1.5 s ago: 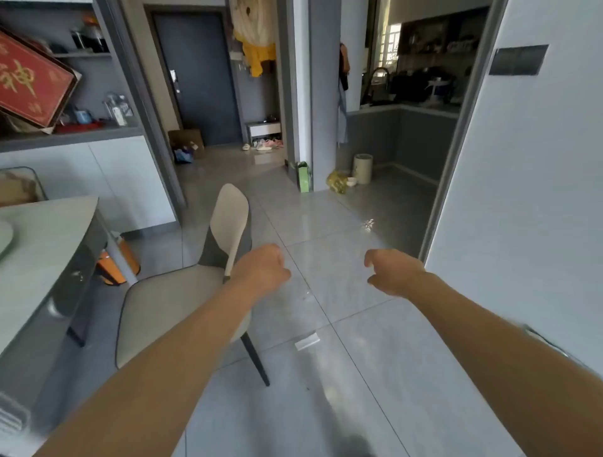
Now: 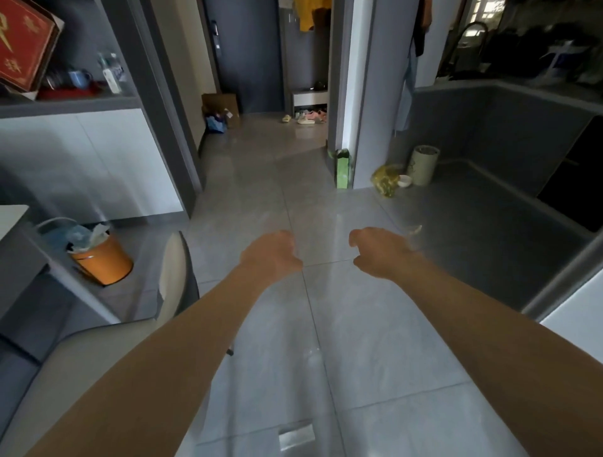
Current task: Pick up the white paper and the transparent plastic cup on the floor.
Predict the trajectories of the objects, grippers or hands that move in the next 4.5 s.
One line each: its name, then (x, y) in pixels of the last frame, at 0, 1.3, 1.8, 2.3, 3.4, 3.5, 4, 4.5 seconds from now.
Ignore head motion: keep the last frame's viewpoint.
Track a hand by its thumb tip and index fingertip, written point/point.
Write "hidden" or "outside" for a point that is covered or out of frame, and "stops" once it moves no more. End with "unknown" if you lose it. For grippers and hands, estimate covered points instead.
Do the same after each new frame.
white folded paper: (297, 436) (297, 436) (297, 436) (297, 436) (291, 396) (289, 384) (288, 338) (284, 264)
transparent plastic cup: (312, 355) (312, 355) (312, 355) (312, 355) (303, 348) (302, 343) (302, 310) (310, 244)
left hand: (296, 263)/(292, 250) (297, 392)/(291, 375) (297, 418)/(294, 398) (301, 435)/(299, 416) (290, 385)/(288, 377) (287, 374)/(286, 367) (284, 329)/(283, 326) (278, 253)/(280, 249)
right hand: (361, 255)/(354, 244) (317, 357)/(309, 340) (315, 364)/(305, 347) (318, 367)/(308, 351) (307, 360)/(302, 342) (306, 355)/(301, 336) (306, 318)/(302, 301) (314, 250)/(309, 232)

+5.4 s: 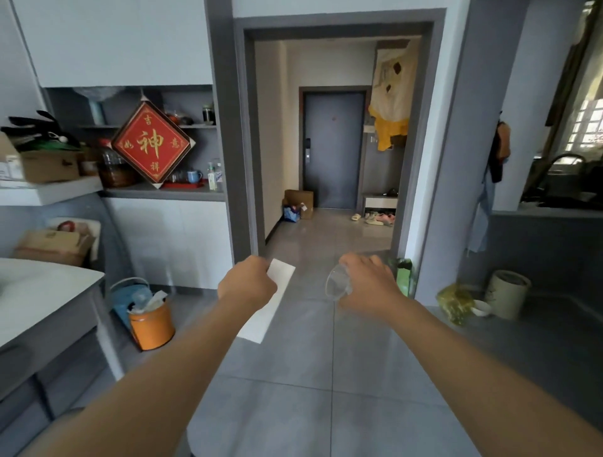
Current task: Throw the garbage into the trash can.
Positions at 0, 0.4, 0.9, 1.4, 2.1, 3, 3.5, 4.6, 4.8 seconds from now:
white folded paper: (267, 302) (258, 284) (234, 226) (213, 222) (192, 209) (138, 203) (126, 211) (140, 300) (139, 306)
transparent plastic cup: (340, 284) (317, 268) (279, 217) (253, 212) (224, 193) (170, 194) (152, 199) (152, 284) (151, 292)
left hand: (263, 284)/(263, 281) (254, 266)/(254, 263) (232, 218)/(233, 218) (209, 219)/(210, 215) (186, 201)/(187, 202) (135, 199)/(135, 199) (124, 206)/(124, 207) (137, 290)/(134, 293) (136, 297)/(132, 299)
right hand: (337, 300)/(339, 262) (312, 283)/(316, 250) (276, 227)/(278, 205) (252, 220)/(252, 203) (225, 199)/(221, 185) (169, 198)/(166, 187) (150, 203)/(147, 194) (154, 285)/(150, 279) (153, 292)/(150, 286)

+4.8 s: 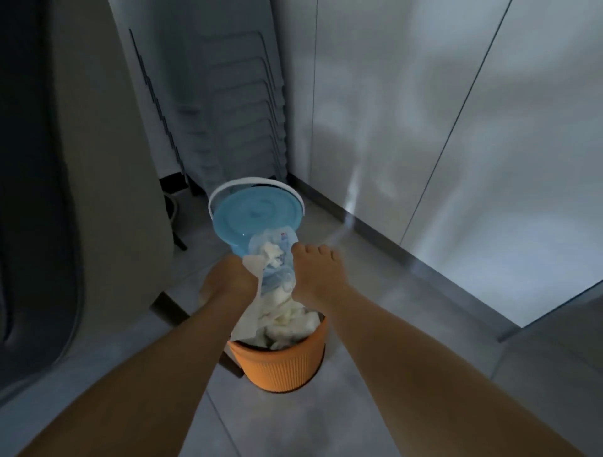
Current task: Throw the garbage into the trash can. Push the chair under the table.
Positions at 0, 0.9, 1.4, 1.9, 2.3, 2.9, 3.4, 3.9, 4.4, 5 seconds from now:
white folded paper: (249, 302) (255, 319) hidden hidden hidden hidden hidden hidden hidden hidden

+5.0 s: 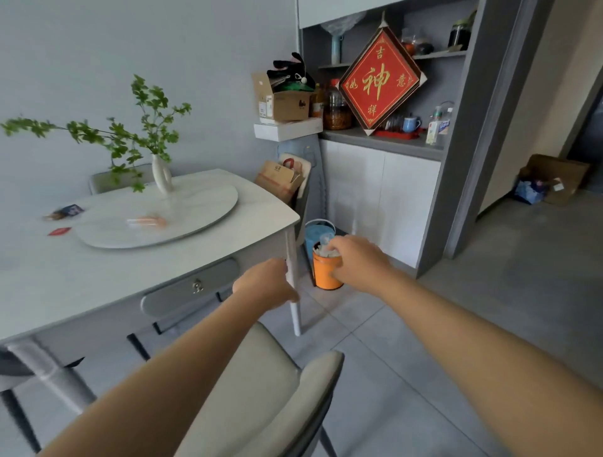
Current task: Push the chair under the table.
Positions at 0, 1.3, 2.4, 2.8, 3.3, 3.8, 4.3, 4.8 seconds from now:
beige and grey dining chair: (273, 400) outside (211, 444) (203, 415) (200, 372) (197, 334) (200, 322) (202, 317)
left hand: (298, 297)/(284, 271) outside outside/(219, 436) (194, 416)/(203, 399) (189, 373)/(198, 363) (180, 329)/(190, 323) (179, 310)/(188, 305) (183, 301)/(188, 294)
right hand: (333, 268)/(329, 248) (310, 426)/(288, 401) (298, 424)/(284, 403) (279, 380)/(266, 367) (261, 345)/(256, 336) (243, 309)/(238, 301) (240, 294)/(234, 286) (239, 286)/(233, 279)

